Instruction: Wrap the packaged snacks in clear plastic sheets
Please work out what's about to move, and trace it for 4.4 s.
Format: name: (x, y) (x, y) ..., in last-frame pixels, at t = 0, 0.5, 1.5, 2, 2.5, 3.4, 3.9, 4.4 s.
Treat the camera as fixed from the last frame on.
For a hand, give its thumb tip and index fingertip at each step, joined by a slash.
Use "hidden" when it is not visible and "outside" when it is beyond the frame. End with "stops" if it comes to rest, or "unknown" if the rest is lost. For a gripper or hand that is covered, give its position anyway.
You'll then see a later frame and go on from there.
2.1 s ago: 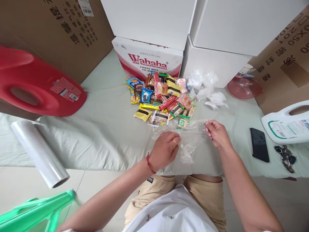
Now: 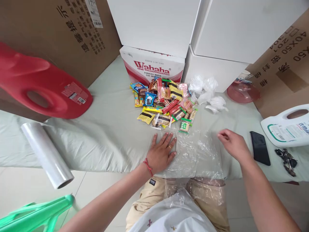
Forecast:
green snack packet: (184, 126) (189, 123) (174, 116) (186, 147) (186, 150) (182, 147) stops
white snack packet with dark stripe: (163, 121) (163, 121) (163, 121) (163, 121) (163, 121) (163, 121) (175, 126) (186, 149)
left hand: (176, 152)/(177, 139) (170, 148)/(174, 137) stops
right hand: (214, 136)/(215, 139) (189, 123)/(192, 125) (178, 121)/(174, 113) (188, 155)/(187, 145) (188, 156)/(184, 145) (173, 135)/(172, 126) (181, 130)/(180, 128) (197, 155)/(189, 150)

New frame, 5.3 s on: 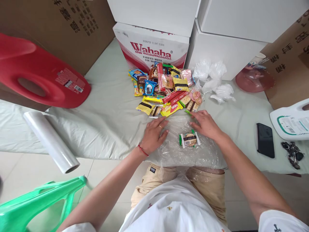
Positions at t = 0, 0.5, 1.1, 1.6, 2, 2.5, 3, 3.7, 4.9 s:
clear plastic sheet: (189, 148) (189, 146) (192, 153) (188, 152) (197, 152) (198, 156) (190, 149) (188, 139) (196, 134)
green snack packet: (182, 139) (182, 139) (182, 139) (193, 137) (200, 135) (200, 135) hidden hidden hidden
left hand: (168, 131)/(170, 121) (172, 123)/(175, 113) (168, 136)/(171, 139) (161, 148)/(170, 146) (188, 145)/(192, 144) (186, 145)/(191, 146) (174, 158)/(184, 143) (165, 131)/(164, 141) (187, 140)/(191, 132)
right hand: (191, 123)/(189, 113) (193, 121)/(194, 120) (208, 136)/(204, 140) (197, 145)/(198, 147) (203, 168)/(203, 158) (212, 151)/(205, 149) (197, 130)/(194, 132) (206, 142)/(204, 128) (210, 126)/(209, 129)

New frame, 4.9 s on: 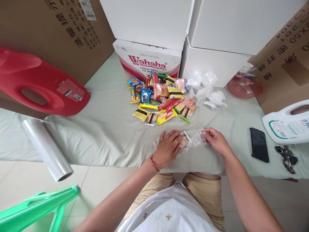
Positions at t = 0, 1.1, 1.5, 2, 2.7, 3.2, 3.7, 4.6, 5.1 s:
clear plastic sheet: (188, 139) (185, 141) (189, 137) (168, 147) (168, 151) (174, 143) (178, 140) (177, 151) (184, 151)
left hand: (181, 146)/(185, 137) (166, 139)/(171, 130) (176, 144)/(187, 140) (162, 152)/(171, 142) (169, 149)/(165, 153) (172, 145)/(170, 136) (175, 137)/(173, 139) (175, 136)/(175, 147) (181, 148)/(185, 141)
right hand: (203, 132)/(203, 134) (200, 133)/(203, 135) (197, 128)/(200, 130) (170, 140)/(168, 141) (173, 159)/(167, 148) (180, 143)/(176, 142) (183, 142)/(183, 138) (186, 144)/(180, 146) (187, 143)/(183, 144)

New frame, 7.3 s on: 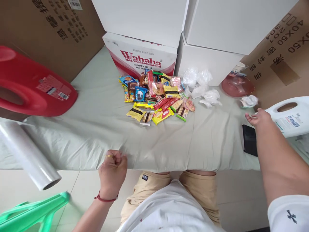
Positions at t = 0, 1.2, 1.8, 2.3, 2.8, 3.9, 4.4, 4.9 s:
second clear plastic sheet: hidden (211, 105) (180, 144) (179, 154) (183, 156) (179, 156) (180, 157) (190, 165)
large crumpled plastic wad: (212, 97) (204, 107) (206, 111) stops

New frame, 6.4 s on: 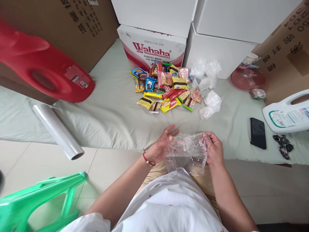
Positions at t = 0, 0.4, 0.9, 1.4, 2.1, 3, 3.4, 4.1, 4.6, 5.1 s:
second clear plastic sheet: (187, 151) (193, 149) (191, 141) (183, 139) (188, 137) (177, 134) stops
large crumpled plastic wad: (213, 100) (213, 100) (213, 100) (213, 100) (213, 100) (212, 99) (212, 88) (209, 85) stops
small crumpled plastic wad: (206, 113) (206, 113) (206, 113) (206, 113) (206, 113) (205, 110) (208, 96) (209, 104) (210, 112) (210, 112)
pink cookie packet: (196, 95) (196, 95) (196, 95) (196, 95) (196, 95) (196, 95) (196, 95) (201, 98) (172, 125) (172, 125)
left hand: (173, 137)/(175, 126) (186, 149)/(184, 135) (169, 127)/(164, 130) unknown
right hand: (203, 133)/(203, 136) (206, 135)/(205, 138) (207, 138)/(207, 141) (201, 128)/(203, 131) (203, 132)/(203, 134) (206, 111)/(219, 102) (213, 93)/(219, 85) (203, 106)/(201, 98) unknown

